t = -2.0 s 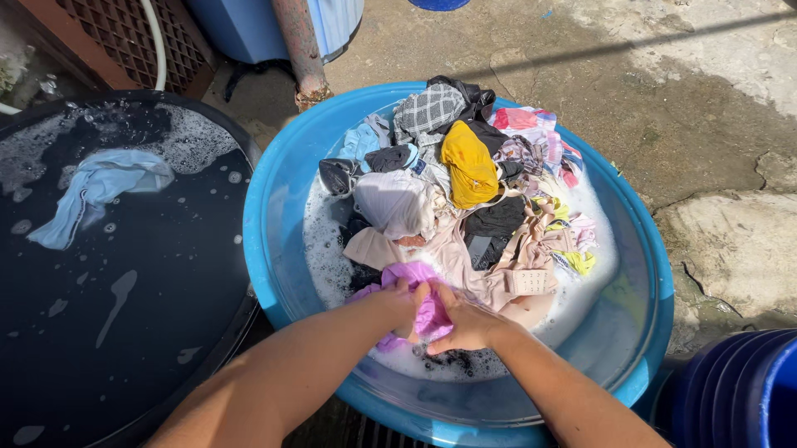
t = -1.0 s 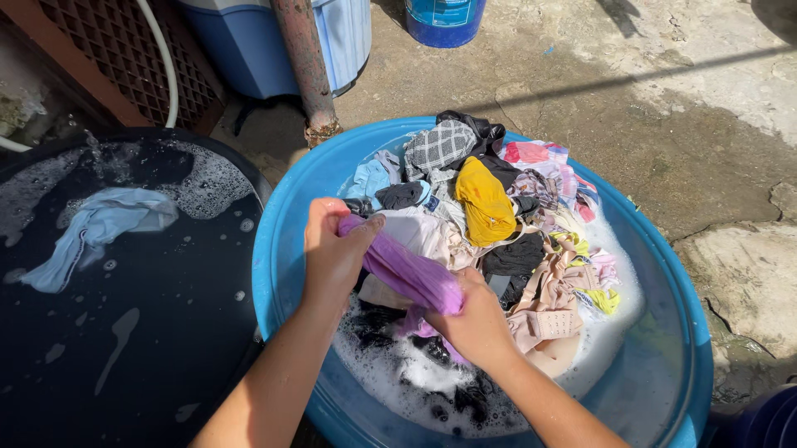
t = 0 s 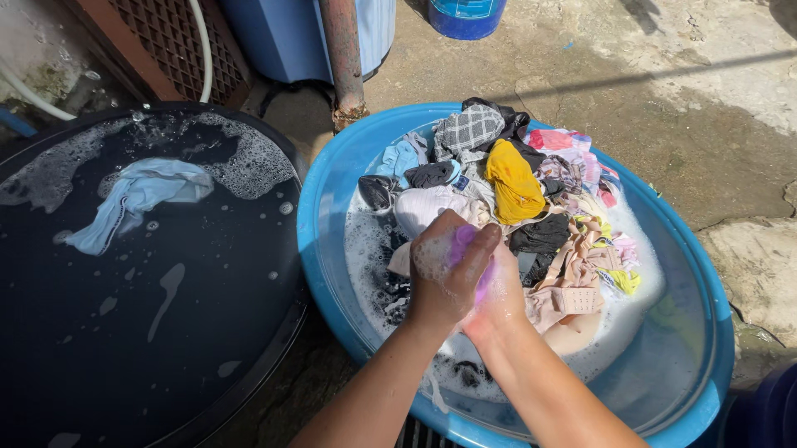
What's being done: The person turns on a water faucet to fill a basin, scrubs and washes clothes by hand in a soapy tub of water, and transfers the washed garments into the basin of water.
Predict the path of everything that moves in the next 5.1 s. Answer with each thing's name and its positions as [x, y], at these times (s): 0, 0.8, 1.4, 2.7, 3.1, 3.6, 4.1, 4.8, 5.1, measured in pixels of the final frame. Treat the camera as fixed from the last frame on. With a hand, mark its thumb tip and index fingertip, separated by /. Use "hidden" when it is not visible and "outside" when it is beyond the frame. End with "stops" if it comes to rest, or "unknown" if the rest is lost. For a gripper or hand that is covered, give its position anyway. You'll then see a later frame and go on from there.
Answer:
purple garment: [471, 259] [106, 207] stops
beige bra with hook band: [567, 286] [506, 266] [507, 274] [521, 254] [510, 262] [533, 269] [542, 272] [473, 301] [476, 304]
left hand: [491, 234]/[476, 249] [296, 228]/[273, 196] [458, 239]/[452, 242] [511, 229]/[513, 184] [517, 257]/[511, 209] [505, 246]/[497, 237] [522, 282]/[521, 195] [473, 303]/[473, 275] [458, 299]/[464, 280]
right hand: [487, 229]/[466, 237] [447, 251]/[482, 231] [517, 259]/[506, 234] [525, 242]/[527, 234] [541, 239]/[510, 229] [580, 240]/[534, 241] [585, 238]/[550, 242] [449, 352]/[482, 289] [465, 348]/[467, 351]

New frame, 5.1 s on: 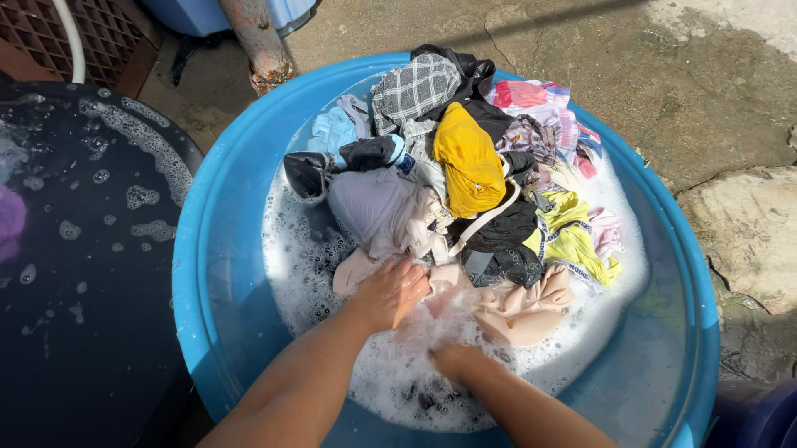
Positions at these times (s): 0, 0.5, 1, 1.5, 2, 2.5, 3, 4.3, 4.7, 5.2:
beige bra with hook band: [438, 305] [430, 307] [432, 282] [261, 329] [260, 384] [138, 317] outside stops
black garment with pale lining: hidden hidden hidden hidden hidden hidden [420, 339] [419, 373] [418, 340] [405, 328]
left hand: [414, 308]/[421, 285] [447, 269]/[435, 255] [370, 237]/[345, 224] [311, 251]/[298, 208] [349, 241]/[375, 242] [138, 221]/[185, 221] [231, 316]/[225, 286] [464, 318]/[470, 299] [475, 304]/[472, 287] [421, 307]/[423, 262]
right hand: [428, 353]/[432, 353] [419, 344]/[420, 297] [470, 275]/[444, 239] [388, 357]/[320, 301] [387, 221]/[351, 225] [256, 266]/[237, 266] [363, 377]/[358, 310] [468, 338]/[473, 292] [491, 285]/[530, 243] [457, 293]/[454, 282]

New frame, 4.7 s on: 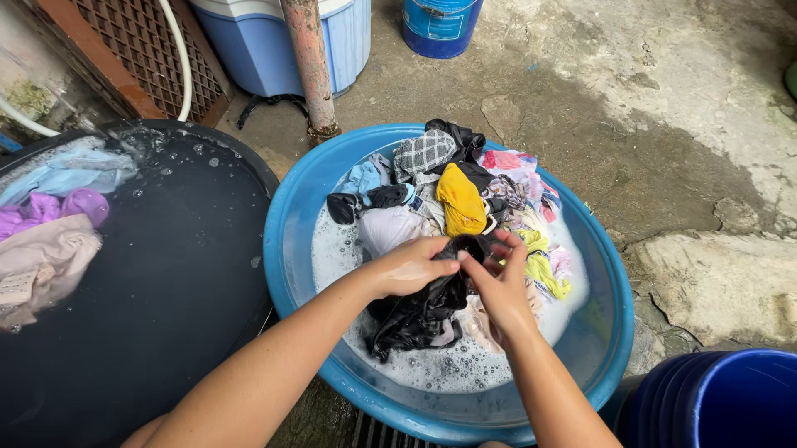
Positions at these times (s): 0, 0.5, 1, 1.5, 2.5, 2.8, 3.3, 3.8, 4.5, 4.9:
black garment with pale lining: [421, 301] [412, 293] [384, 276] [394, 289] [375, 272] [391, 288] [401, 258] [427, 256] [423, 258] [388, 230]
left hand: [458, 274]/[458, 268] [427, 250]/[427, 235] [335, 236]/[350, 218] [380, 284]/[371, 257] [328, 144]/[350, 170] [372, 233]/[345, 211] [386, 186]/[396, 192] [390, 226]/[409, 227] [423, 279]/[406, 237] [325, 122]/[336, 110]
right hand: [469, 265]/[494, 239] [448, 282]/[447, 277] [423, 260]/[421, 242] [452, 249]/[434, 249] [413, 326]/[414, 299] [425, 252]/[412, 253] [406, 309]/[406, 283] [470, 221]/[438, 215] [437, 245]/[441, 250] [409, 309]/[427, 248]

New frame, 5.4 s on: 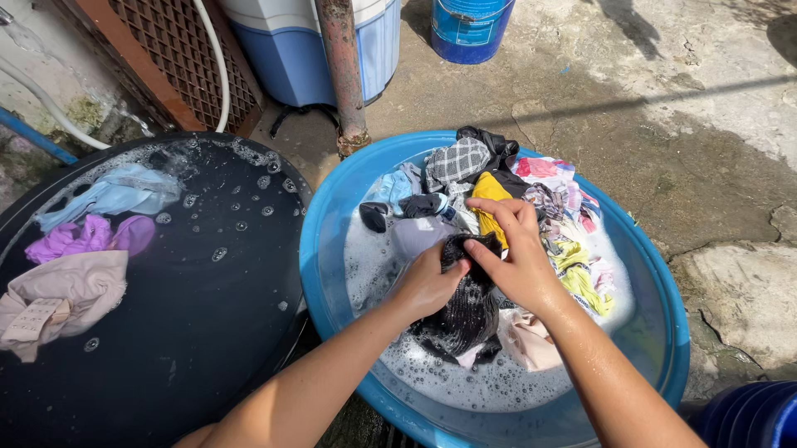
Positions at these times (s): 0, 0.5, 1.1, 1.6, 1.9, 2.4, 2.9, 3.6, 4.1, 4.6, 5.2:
black garment with pale lining: [461, 302] [446, 304] [440, 334] [439, 273] [442, 267] [461, 264] [437, 280] [323, 259] [157, 218] stops
left hand: [469, 263]/[460, 249] [418, 322]/[424, 299] [453, 287]/[444, 279] [406, 232]/[376, 239] [372, 227]/[416, 222] [474, 296]/[465, 268] [384, 232]/[405, 241] [321, 211]/[307, 210] [365, 270]/[361, 269] [446, 292]/[440, 289] [521, 302]/[514, 300]
right hand: [471, 258]/[476, 221] [432, 369]/[449, 313] [435, 329]/[459, 282] [457, 257]/[467, 235] [465, 262]/[450, 249] [479, 221]/[444, 235] [395, 301]/[388, 281] [306, 350]/[279, 328] [448, 315]/[443, 304] [489, 282]/[477, 281] [617, 272]/[603, 264]

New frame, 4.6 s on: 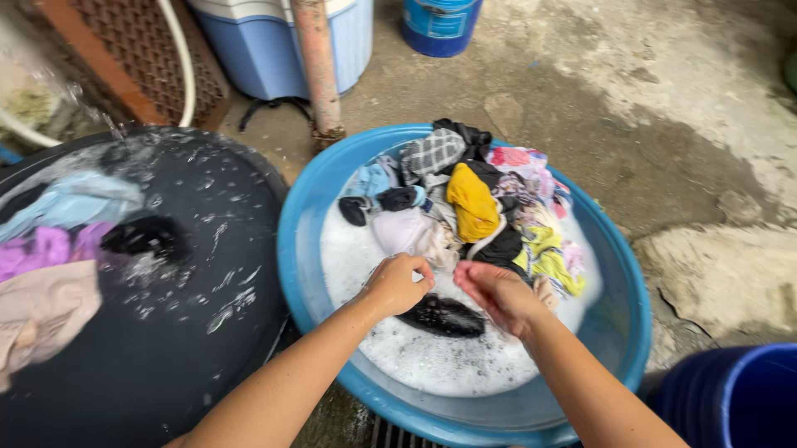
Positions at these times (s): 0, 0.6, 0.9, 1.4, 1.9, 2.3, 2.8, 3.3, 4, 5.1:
white padded bra: [408, 234] [408, 234] [408, 234] [408, 234] [408, 234] [425, 240] [441, 265] [453, 329] [466, 330] [481, 254]
black garment with neon yellow trim: [442, 316] [442, 316] [389, 317] [448, 301] [384, 293] [360, 266] stops
peach-beige garment: [544, 294] [544, 294] [544, 294] [544, 294] [512, 314] [489, 327] [531, 349] stops
left hand: [430, 284]/[425, 282] [502, 292]/[496, 290] [439, 359]/[439, 352] [504, 248]/[476, 266] [397, 252]/[397, 219] [421, 267]/[405, 214] [408, 278]/[422, 260] [428, 346]/[453, 297] [445, 332]/[448, 298] [507, 231]/[490, 214]
right hand: [472, 273]/[460, 273] [590, 259]/[577, 252] [503, 309]/[498, 277] [468, 336]/[475, 281] [472, 340]/[487, 291] [502, 378]/[483, 362] [462, 302]/[468, 237] [496, 378]/[475, 332] [483, 354]/[495, 311] [504, 290]/[476, 273]

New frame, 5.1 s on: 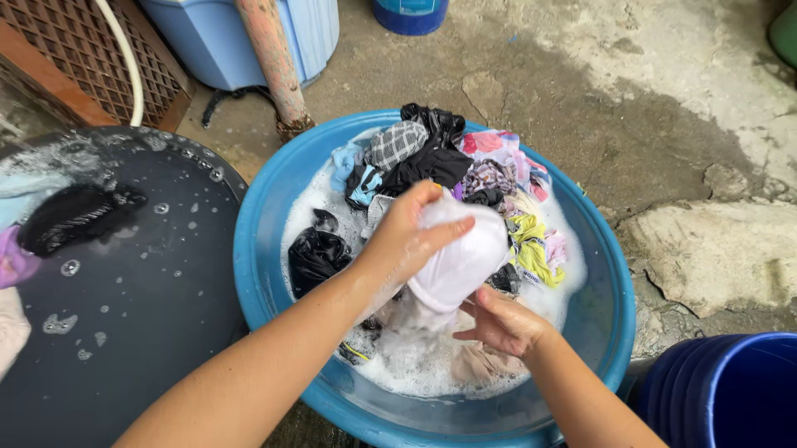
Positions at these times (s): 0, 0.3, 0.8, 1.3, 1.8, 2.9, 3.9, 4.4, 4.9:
white padded bra: [455, 255] [435, 230] [424, 243] [414, 250] [138, 232] [70, 263] stops
small lavender-white garment: hidden hidden hidden hidden hidden [449, 309] [450, 316] [436, 269] [435, 267]
left hand: [472, 237]/[456, 217] [384, 218]/[385, 217] [412, 226]/[391, 209] [378, 241]/[382, 244] [137, 261]/[53, 242] [437, 304]/[440, 296] [425, 346]/[441, 326] [436, 232]/[417, 215] [460, 269]/[446, 240]
right hand: [475, 297]/[451, 274] [461, 236]/[446, 221] [456, 234]/[387, 242] [419, 233]/[397, 227] [246, 292]/[248, 271] [511, 295]/[509, 282] [469, 386]/[460, 329] [446, 308]/[446, 280] [425, 326]/[443, 247]

